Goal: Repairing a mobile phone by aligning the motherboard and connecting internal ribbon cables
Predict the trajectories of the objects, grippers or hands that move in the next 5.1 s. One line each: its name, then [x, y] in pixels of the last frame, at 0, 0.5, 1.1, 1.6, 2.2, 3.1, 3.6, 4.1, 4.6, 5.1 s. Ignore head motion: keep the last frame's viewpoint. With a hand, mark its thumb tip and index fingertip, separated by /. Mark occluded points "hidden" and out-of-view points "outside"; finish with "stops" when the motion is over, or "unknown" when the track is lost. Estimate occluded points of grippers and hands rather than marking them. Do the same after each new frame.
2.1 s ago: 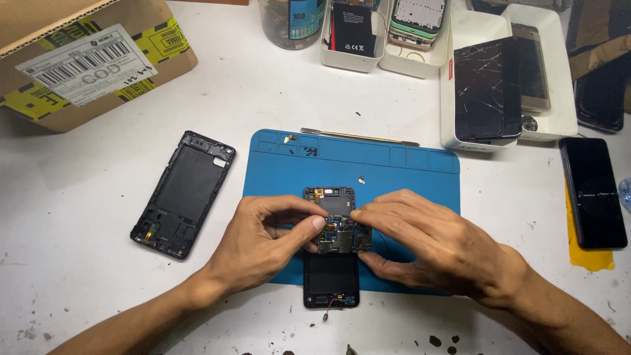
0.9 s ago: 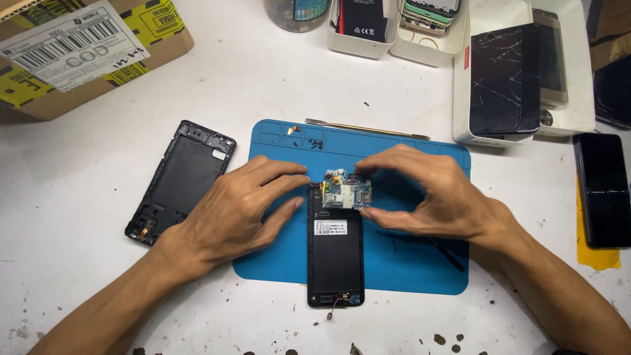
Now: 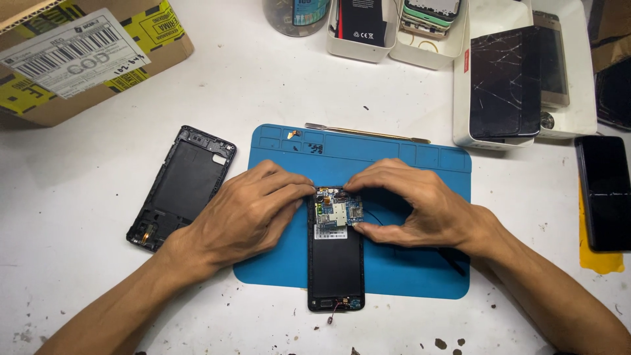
blue phone motherboard: [339, 210] [346, 177] [336, 205] [359, 182] [363, 190] [336, 207] stops
left hand: [301, 198]/[313, 187] [297, 191]/[306, 176] [320, 227]/[317, 187] [316, 220]/[318, 182] [327, 198]/[327, 190] [320, 182]/[325, 187] [313, 189]/[326, 188] [311, 187]/[326, 189] [304, 189]/[327, 195] [298, 196]/[327, 199]
right hand: [354, 229]/[347, 189] [360, 204]/[366, 155] [354, 227]/[347, 182] [381, 205]/[378, 154] [384, 215]/[382, 163] [351, 226]/[348, 184] stops

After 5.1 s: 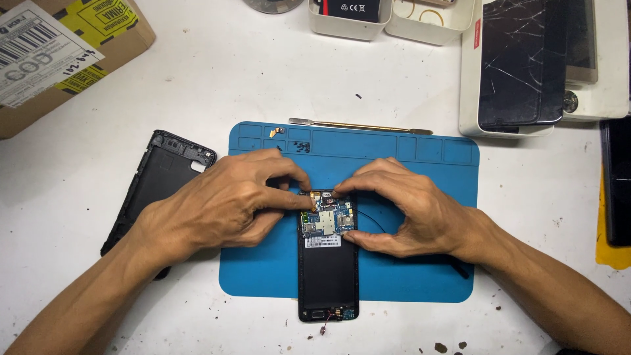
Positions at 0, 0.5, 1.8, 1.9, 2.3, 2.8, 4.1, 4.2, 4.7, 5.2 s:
blue phone motherboard: [327, 218] [329, 217] [347, 188] [343, 194] [357, 166] [331, 197] [326, 211] stops
left hand: [282, 204]/[314, 206] [283, 204]/[312, 200] [309, 207]/[311, 196] [309, 205]/[313, 196] [312, 197]/[313, 191] [310, 194]/[310, 186] [308, 197]/[310, 190] [307, 198]/[310, 189] [292, 185]/[304, 165] [295, 199]/[310, 175]
right hand: [345, 237]/[340, 190] [345, 238]/[341, 189] [368, 216]/[375, 159] [363, 220]/[370, 166] [377, 198]/[383, 143] [349, 226]/[359, 176] [339, 229]/[323, 197] [338, 229]/[324, 196] [339, 230]/[337, 191] [339, 228]/[328, 195]

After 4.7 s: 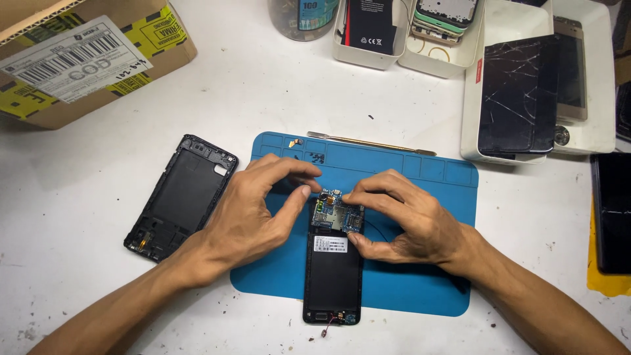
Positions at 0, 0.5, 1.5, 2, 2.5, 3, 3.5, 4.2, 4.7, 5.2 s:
blue phone motherboard: [338, 214] [336, 214] [349, 199] [342, 217] [339, 217] [340, 216] [337, 217] stops
left hand: [309, 190]/[321, 172] [311, 201]/[326, 181] [316, 203]/[324, 174] [318, 220]/[324, 211] [319, 230]/[321, 210] [320, 232]/[322, 210] [318, 210]/[323, 198] [311, 209]/[316, 187] [313, 209]/[316, 190] [308, 204]/[317, 191]
right hand: [347, 235]/[348, 199] [347, 234]/[340, 201] [357, 226]/[361, 177] [354, 235]/[343, 206] [351, 234]/[335, 205] [355, 233]/[334, 202] [352, 235]/[337, 210] [349, 238]/[329, 199] [347, 238]/[329, 199] [351, 236]/[314, 209]

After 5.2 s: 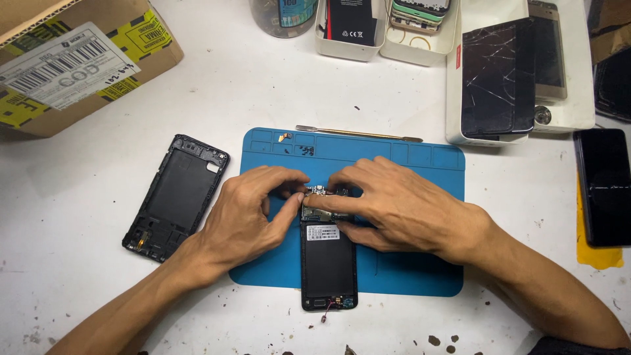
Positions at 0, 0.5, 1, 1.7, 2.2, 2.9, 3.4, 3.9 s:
left hand: [300, 194]/[308, 181] [303, 198]/[307, 193] [304, 201]/[305, 184] [296, 198]/[306, 185] [309, 225]/[310, 190] [309, 226]/[312, 197] [309, 220]/[313, 195] [309, 219]/[303, 191]
right hand: [344, 223]/[306, 198] [340, 226]/[317, 190] [341, 221]/[313, 199] [345, 227]/[321, 182] [344, 230]/[325, 165] [344, 220]/[332, 168] [335, 227]/[327, 192] [327, 221]/[323, 192]

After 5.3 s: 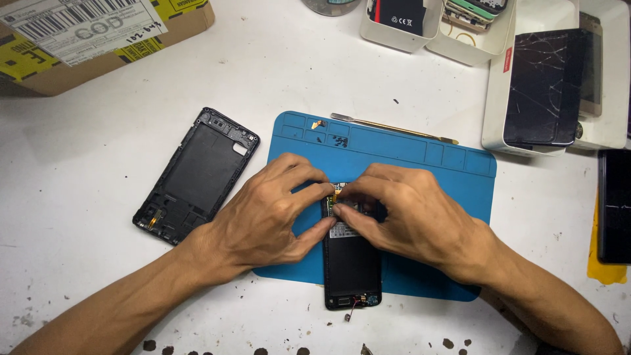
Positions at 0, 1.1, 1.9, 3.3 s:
right hand: [339, 210]/[339, 195] [351, 197]/[350, 195] [345, 200]/[350, 199] [363, 226]/[357, 182]

